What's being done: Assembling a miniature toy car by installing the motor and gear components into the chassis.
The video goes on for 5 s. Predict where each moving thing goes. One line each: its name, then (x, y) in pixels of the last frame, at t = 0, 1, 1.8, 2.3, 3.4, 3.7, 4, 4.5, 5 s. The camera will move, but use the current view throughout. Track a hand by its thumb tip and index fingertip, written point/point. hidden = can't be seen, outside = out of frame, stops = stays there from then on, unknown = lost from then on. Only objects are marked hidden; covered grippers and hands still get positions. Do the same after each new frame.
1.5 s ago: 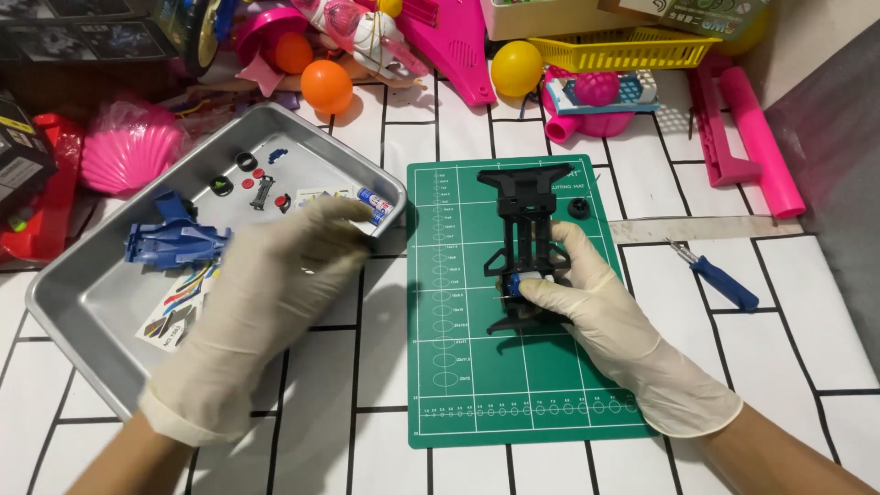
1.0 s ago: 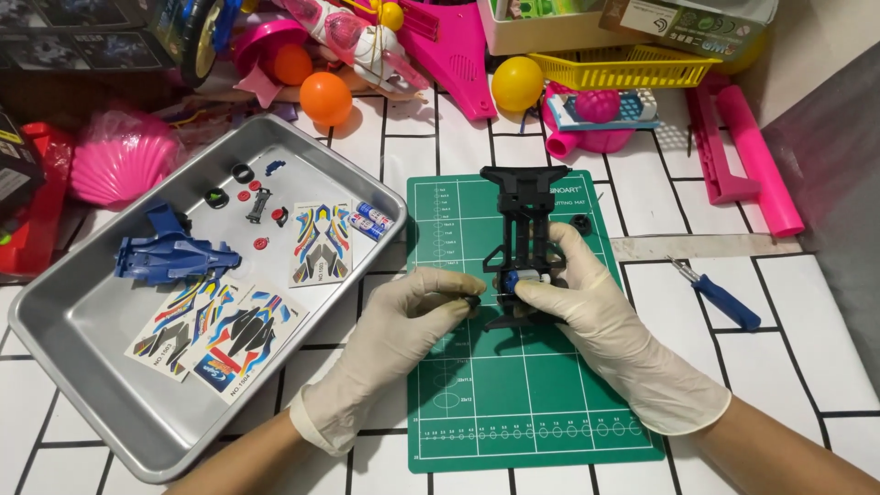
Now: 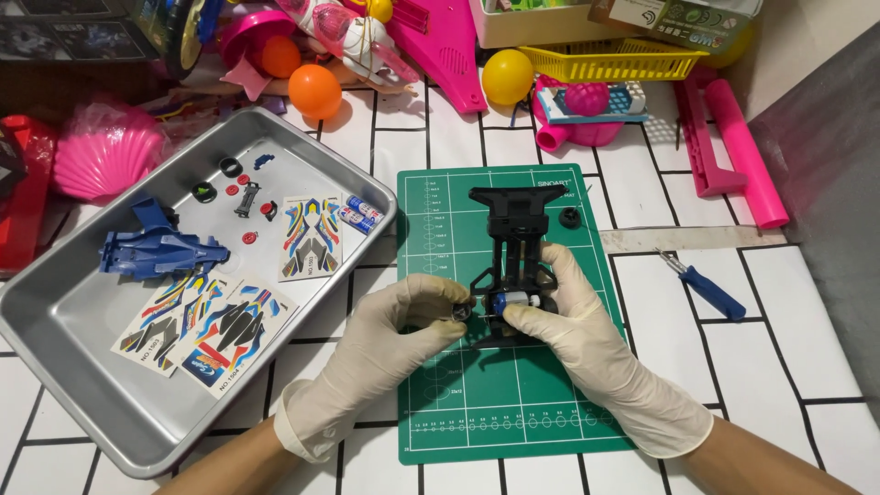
small black wheel hub: (461, 312) (465, 319) (468, 327) stops
left hand: (463, 327)/(463, 301) (466, 338)/(459, 307) (469, 341)/(461, 313) (470, 339)/(464, 310) (468, 334)/(468, 310) (471, 340)/(469, 314) (466, 335)/(468, 312) (472, 340)/(471, 315) (474, 343)/(473, 317)

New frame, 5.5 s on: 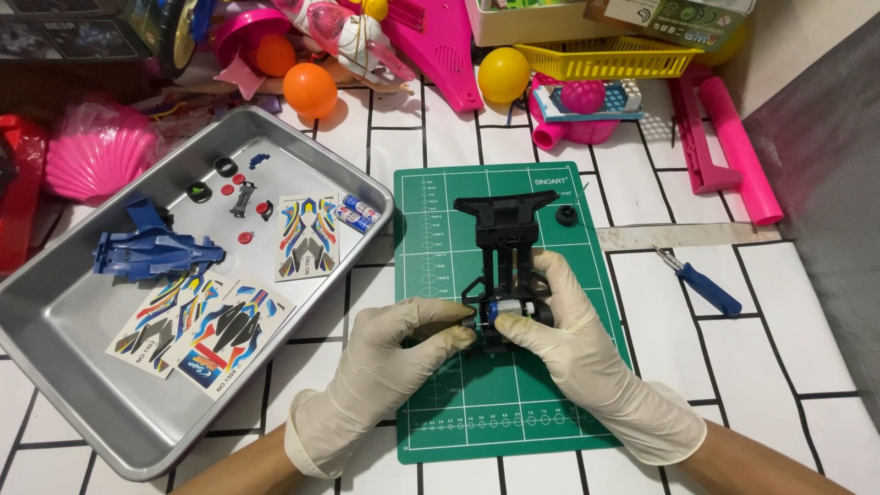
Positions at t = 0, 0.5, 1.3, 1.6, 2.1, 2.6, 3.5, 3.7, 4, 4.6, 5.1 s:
left hand: (469, 338)/(466, 314) (472, 341)/(463, 318) (465, 336)/(460, 318) (464, 335)/(462, 315) (461, 338)/(456, 312) (460, 337)/(454, 316) (468, 337)/(461, 319) (465, 339)/(460, 321) (460, 336)/(458, 315) (459, 340)/(458, 322) (461, 345)/(457, 330)

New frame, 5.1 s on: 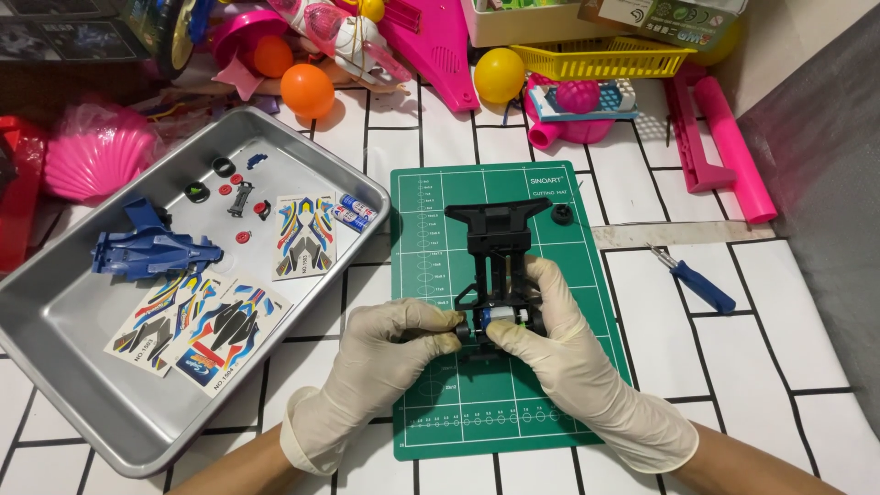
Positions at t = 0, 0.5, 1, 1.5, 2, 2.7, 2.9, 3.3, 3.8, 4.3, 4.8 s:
black toy car chassis with motor: (499, 276) (498, 278) (495, 280) (500, 267) (494, 259) (511, 258) (513, 260) (512, 259) (513, 258) stops
small black wheel hub: (462, 331) (462, 333) (461, 334) (464, 314) (458, 305) (474, 311) (477, 315) (476, 314) (477, 313) (478, 300) (474, 301)
black rubber tire: (223, 166) (223, 166) (223, 166) (223, 166) (223, 166) (223, 166) (226, 164) (232, 159) (238, 154) (449, 297) (454, 310)
left hand: (458, 343)/(453, 328) (459, 343)/(455, 326) (459, 345)/(453, 330) (457, 331)/(457, 315) (455, 324)/(455, 304) (407, 297)/(413, 263) (265, 200)/(267, 172) (226, 163)/(212, 163) (250, 155)/(246, 149) (446, 305)/(456, 286) (456, 328)/(457, 293)
right hand: (493, 323)/(498, 269) (491, 323)/(496, 277) (488, 325)/(493, 275) (503, 307)/(499, 259) (523, 285)/(498, 243) (489, 313)/(508, 258) (487, 321)/(510, 255) (483, 327)/(511, 258) (483, 324)/(513, 254) (485, 307)/(511, 236) (481, 309)/(508, 239)

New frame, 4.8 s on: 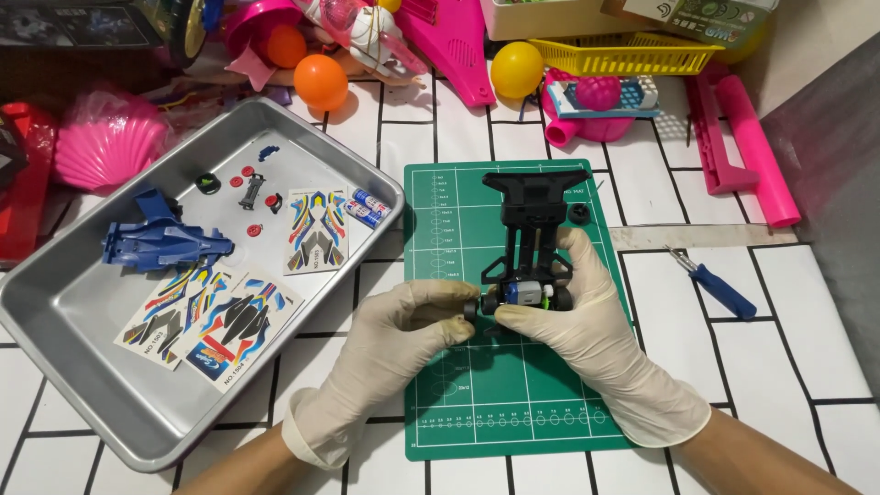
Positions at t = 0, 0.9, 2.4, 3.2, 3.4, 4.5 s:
black toy car chassis with motor: (531, 252) (525, 268) (527, 271) (529, 276) stops
black rubber tire: (470, 311) (479, 324) stops
left hand: (471, 329)/(472, 293) (473, 345)/(466, 310) (474, 342)/(465, 313) (478, 342)/(474, 309) (478, 347)/(470, 312) (482, 352)/(469, 318)
right hand: (497, 311)/(525, 240) (495, 332)/(524, 257) (492, 331)/(525, 269) (492, 334)/(529, 270) stops

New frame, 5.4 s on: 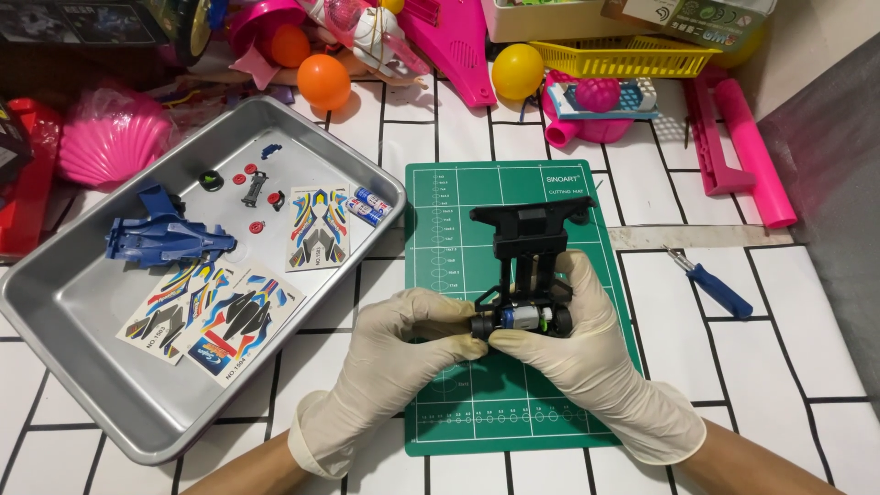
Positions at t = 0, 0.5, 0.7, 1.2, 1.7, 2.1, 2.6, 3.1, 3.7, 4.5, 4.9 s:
left hand: (479, 350)/(469, 316) (479, 351)/(469, 317) (477, 344)/(467, 315) (477, 334)/(472, 293) (477, 334)/(473, 295) (478, 334)/(474, 300) (479, 339)/(472, 309) (479, 344)/(475, 313) (476, 347)/(470, 315) (476, 345)/(467, 326) (478, 354)/(466, 338)
right hand: (491, 335)/(525, 272) (489, 336)/(523, 273) (487, 332)/(521, 271) (493, 326)/(525, 254) (494, 324)/(527, 256) (493, 323)/(523, 253) (494, 329)/(525, 263) (494, 333)/(523, 264) (491, 336)/(522, 272) (496, 334)/(525, 267) (491, 342)/(521, 278)

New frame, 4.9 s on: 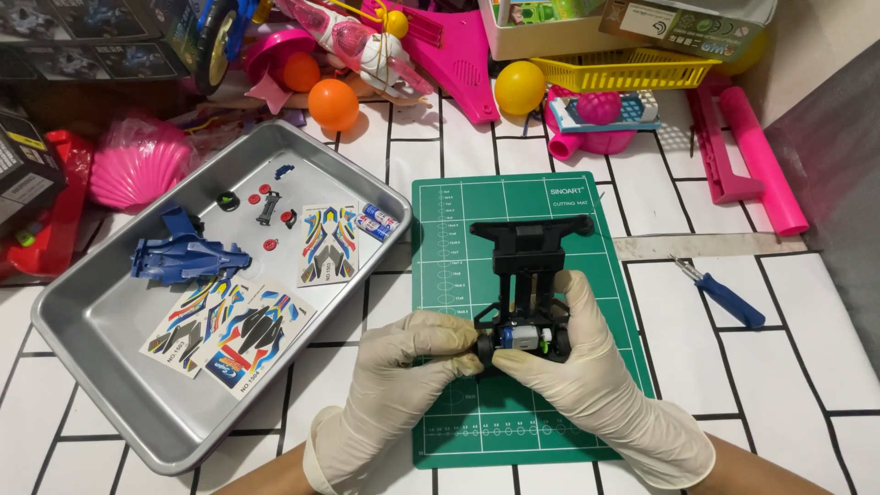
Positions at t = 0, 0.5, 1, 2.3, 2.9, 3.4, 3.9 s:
black toy car chassis with motor: (525, 289) (526, 290) (526, 289) (490, 281) (477, 300) stops
black rubber tire: (485, 349) (487, 350) (487, 349) (455, 331) hidden hidden hidden
left hand: (481, 365)/(469, 350) (486, 365)/(471, 349) (484, 366)/(468, 346) (467, 336)/(466, 304) (468, 334)/(451, 280) stops
right hand: (495, 354)/(524, 290) (495, 354)/(523, 293) (495, 354)/(524, 290) (511, 349)/(502, 273) (498, 366)/(487, 286) (604, 241)/(614, 236) (579, 243)/(592, 191)

